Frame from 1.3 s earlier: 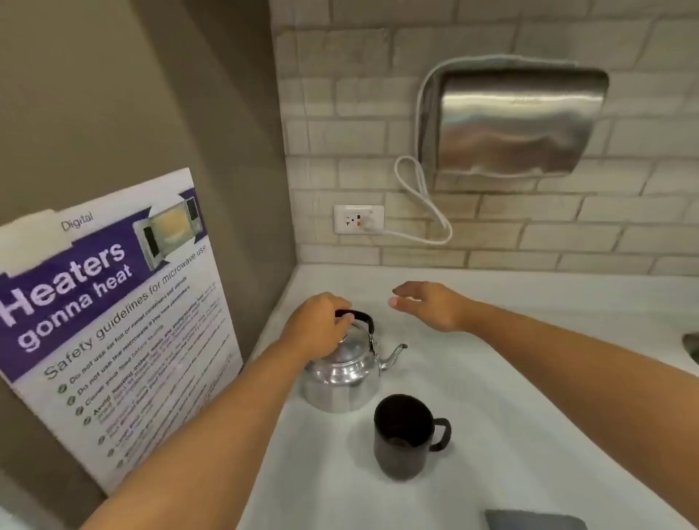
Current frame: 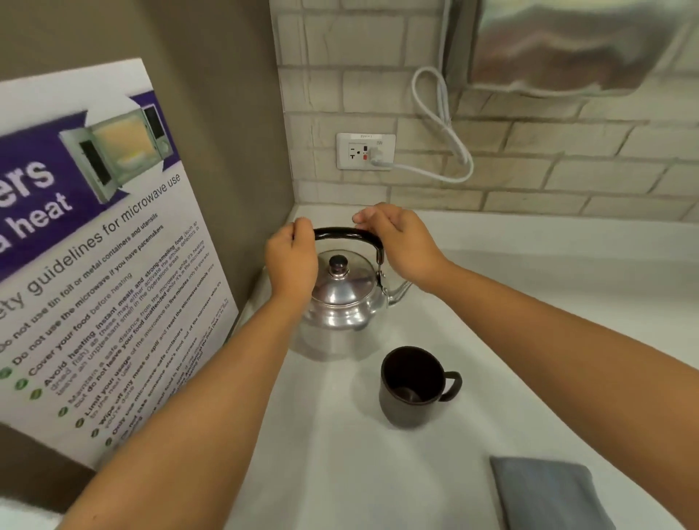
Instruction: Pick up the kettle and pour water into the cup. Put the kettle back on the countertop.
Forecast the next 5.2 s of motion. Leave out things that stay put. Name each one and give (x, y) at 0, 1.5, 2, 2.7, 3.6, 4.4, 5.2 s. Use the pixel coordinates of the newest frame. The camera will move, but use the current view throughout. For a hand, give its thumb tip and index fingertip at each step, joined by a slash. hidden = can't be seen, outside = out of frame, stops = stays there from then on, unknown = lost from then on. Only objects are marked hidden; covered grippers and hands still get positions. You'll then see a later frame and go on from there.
silver kettle with black handle: (340, 301) (344, 384) (327, 374) (321, 355) (346, 400) (357, 306) (347, 312)
left hand: (303, 222)/(303, 247) (360, 239)/(340, 271) (362, 226)/(343, 255) (376, 201)/(353, 228) (348, 239)/(332, 282) (324, 210)/(322, 229) (320, 220)/(322, 254)
right hand: (370, 208)/(354, 223) (469, 362)/(471, 393) (469, 361)/(473, 392) (470, 362)/(473, 394) (470, 363)/(468, 393) (483, 233)/(469, 274) (351, 236)/(363, 254)

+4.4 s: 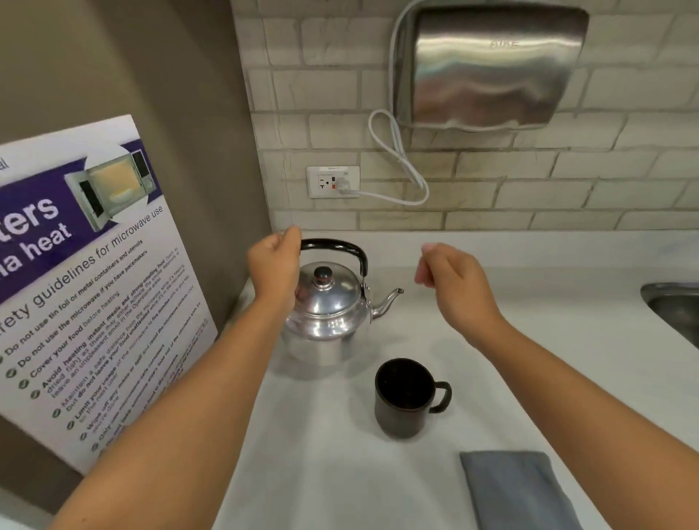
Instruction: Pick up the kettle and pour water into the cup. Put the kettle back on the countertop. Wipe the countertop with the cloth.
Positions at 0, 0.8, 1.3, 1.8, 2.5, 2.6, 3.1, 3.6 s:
silver kettle with black handle: (324, 315) (320, 325) (322, 332) stops
folded gray cloth: (517, 495) (517, 495) (517, 495) (517, 495) (526, 508) (512, 468) (518, 420) (389, 529)
left hand: (294, 233)/(293, 250) (292, 244)/(297, 275) (310, 267)/(292, 279) (310, 235)/(301, 262) (361, 452)/(343, 405) (361, 451)/(343, 406) (361, 450)/(343, 406) (339, 467)/(343, 444)
right hand: (429, 245)/(422, 281) (322, 256)/(334, 273) (328, 270)/(337, 286) (354, 250)/(356, 261) (491, 505)/(484, 451) (483, 469)/(476, 423) (497, 414)/(502, 383) outside/(370, 475)

